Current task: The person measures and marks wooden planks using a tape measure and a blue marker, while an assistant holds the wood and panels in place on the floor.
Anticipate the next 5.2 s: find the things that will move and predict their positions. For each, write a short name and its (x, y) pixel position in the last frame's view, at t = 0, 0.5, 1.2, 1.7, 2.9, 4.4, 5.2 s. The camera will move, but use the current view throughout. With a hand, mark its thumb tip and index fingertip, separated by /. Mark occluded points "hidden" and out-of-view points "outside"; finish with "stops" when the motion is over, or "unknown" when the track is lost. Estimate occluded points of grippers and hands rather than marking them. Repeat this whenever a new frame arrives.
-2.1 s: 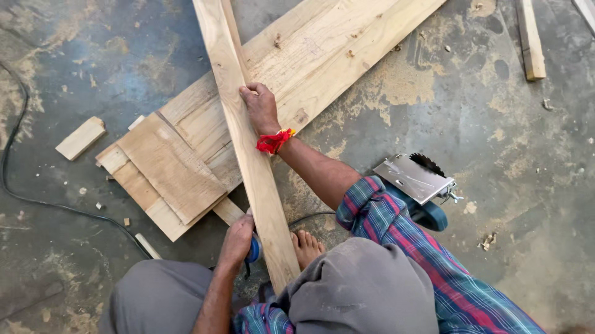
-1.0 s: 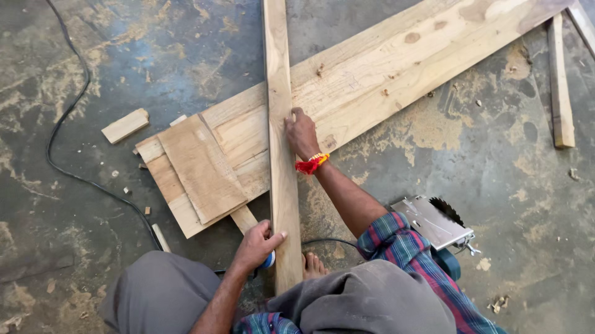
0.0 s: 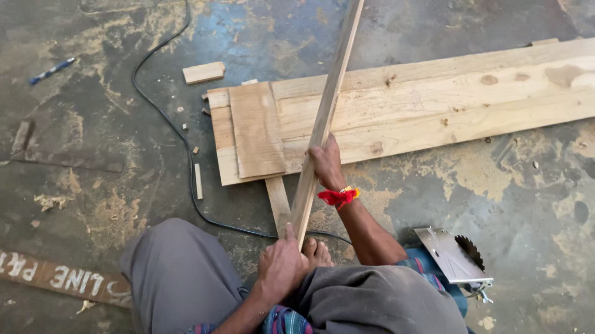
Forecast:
long narrow wooden plank: (324, 121) (278, 162) (264, 213) (248, 230) (230, 202) (231, 237) (228, 203)
wide wooden panel: (418, 104) (418, 104) (418, 104) (418, 104) (418, 104) (418, 104) (354, 147)
blue tape measure: hidden hidden hidden hidden hidden (210, 283) (221, 237)
left hand: (308, 245)/(284, 225) (269, 294)/(252, 250) outside/(248, 306) outside/(234, 328) outside (223, 242)/(200, 235) (236, 217)/(231, 207)
right hand: (312, 149)/(319, 136) (274, 170)/(276, 158) (259, 235)/(269, 215) (244, 253)/(257, 232) (235, 274)/(247, 250) (230, 267)/(244, 240) (314, 180)/(309, 184)

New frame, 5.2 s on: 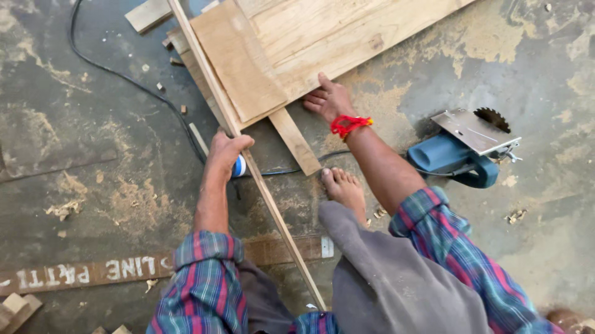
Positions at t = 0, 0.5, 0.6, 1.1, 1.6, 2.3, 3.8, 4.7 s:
long narrow wooden plank: (232, 128) (229, 140) (236, 148) (244, 143) (244, 140) (247, 140) (226, 120) (221, 122)
wide wooden panel: (363, 19) (358, 39) (353, 55) (353, 55) (356, 55) (357, 60) (327, 15) (325, 27)
blue tape measure: (238, 166) (236, 175) (239, 178) (246, 171) (247, 172) (249, 172) (244, 178) (238, 181)
left hand: (248, 141)/(238, 131) (247, 147)/(242, 144) (248, 153)/(244, 145) (259, 140)/(251, 130) (264, 135)/(233, 116) (263, 133)/(243, 121) (241, 133)/(223, 128) (236, 136)/(220, 132)
right hand: (323, 75)/(316, 82) (329, 80)/(323, 82) (339, 81)/(331, 83) (340, 81)/(333, 83) (340, 81)/(333, 83) (315, 91)/(304, 94) (306, 103)/(298, 100) (308, 111)/(297, 104)

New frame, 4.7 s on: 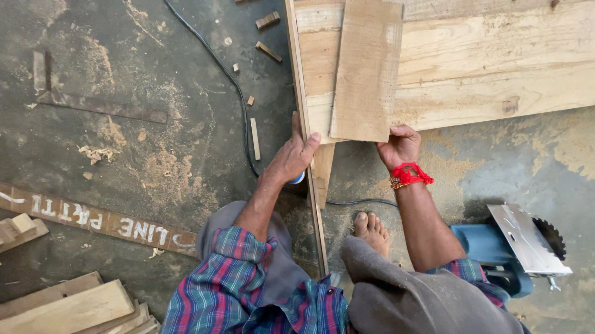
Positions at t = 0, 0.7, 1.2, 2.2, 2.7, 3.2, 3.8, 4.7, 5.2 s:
long narrow wooden plank: (301, 107) (304, 106) (304, 111) (283, 38) outside outside (318, 99) (313, 111) (324, 94)
wide wooden panel: (488, 67) (489, 54) (470, 69) (458, 15) (466, 25) (472, 19) (502, 94) stops
blue tape measure: (297, 178) (295, 182) (293, 174) (286, 154) (291, 153) (293, 148) (310, 179) (308, 181) (318, 176)
left hand: (315, 134)/(292, 113) (319, 139)/(293, 115) (317, 135)/(291, 111) (309, 109)/(301, 100) (316, 111)/(284, 85) (320, 108)/(291, 79) (334, 145)/(327, 135) (329, 143)/(316, 118) (340, 139)/(317, 113)
right hand: (395, 129)/(385, 113) (397, 133)/(384, 115) (396, 126)/(381, 112) (388, 93)/(376, 76) (393, 93)/(389, 83) (394, 85)/(386, 79) (414, 167)/(402, 151) (383, 224)/(376, 207) (394, 216)/(394, 198)

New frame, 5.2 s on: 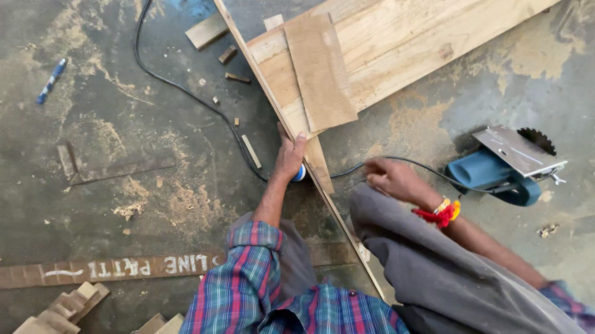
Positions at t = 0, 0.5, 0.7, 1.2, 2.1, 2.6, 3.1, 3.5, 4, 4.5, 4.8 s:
long narrow wooden plank: (274, 104) (273, 105) (272, 107) (274, 111) (272, 109) (273, 108) (272, 103) (255, 77) (259, 59) (261, 68) (258, 68)
short thin wooden board: (320, 72) (321, 62) (319, 61) (430, 110) (429, 122) stops
left hand: (302, 134)/(278, 122) (301, 137)/(283, 119) (299, 136)/(280, 120) (298, 134)/(278, 119) (299, 135)/(278, 120) (300, 134)/(277, 120) (301, 135)/(278, 121) (297, 137)/(292, 134) (304, 131)/(287, 116) stops
right hand: (371, 178)/(367, 163) (304, 114)/(327, 71) (298, 113)/(322, 71) (402, 135)/(431, 122) (355, 135)/(351, 132) (347, 148)/(342, 145) (348, 150)/(342, 145) (360, 145)/(347, 141) (357, 144)/(350, 141) (358, 145)/(352, 142) (361, 142)/(353, 138)

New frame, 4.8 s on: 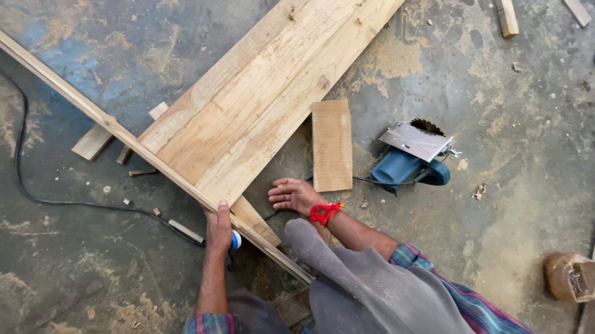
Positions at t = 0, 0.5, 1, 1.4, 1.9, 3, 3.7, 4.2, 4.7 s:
long narrow wooden plank: (153, 160) (195, 197) (196, 195) (197, 196) (197, 199) (201, 202) (203, 200) (203, 202) (206, 206)
wide wooden panel: (286, 71) (294, 107) (295, 94) (294, 95) (295, 97) (298, 103) (299, 100) (294, 100) (298, 121)
blue tape measure: (235, 240) (241, 250) (245, 250) (240, 251) (237, 252) (232, 252) stops
left hand: (223, 201)/(205, 193) (229, 214)/(206, 208) (232, 211)/(205, 209) (231, 211)/(201, 208) (228, 211)/(198, 209) (238, 213)/(194, 206) (239, 214)/(199, 207) stops
right hand: (282, 186)/(275, 185) (275, 162)/(267, 159) (285, 149)/(276, 139) (286, 150)/(276, 141) (287, 151)/(281, 142) (285, 148)/(276, 140) (286, 149)/(275, 138) (285, 150)/(275, 138) (287, 153)/(279, 144)

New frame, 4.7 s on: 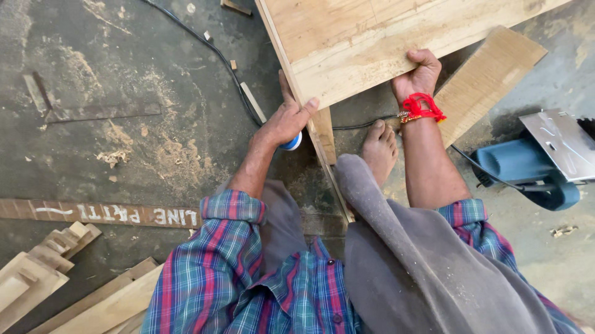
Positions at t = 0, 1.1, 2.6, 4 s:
long narrow wooden plank: (287, 72) (285, 65) (283, 60) (286, 60)
wide wooden panel: (446, 11) outside outside outside
right hand: (414, 54)/(410, 34) (412, 51)/(409, 26) (413, 49)/(407, 23) (415, 48)/(410, 21)

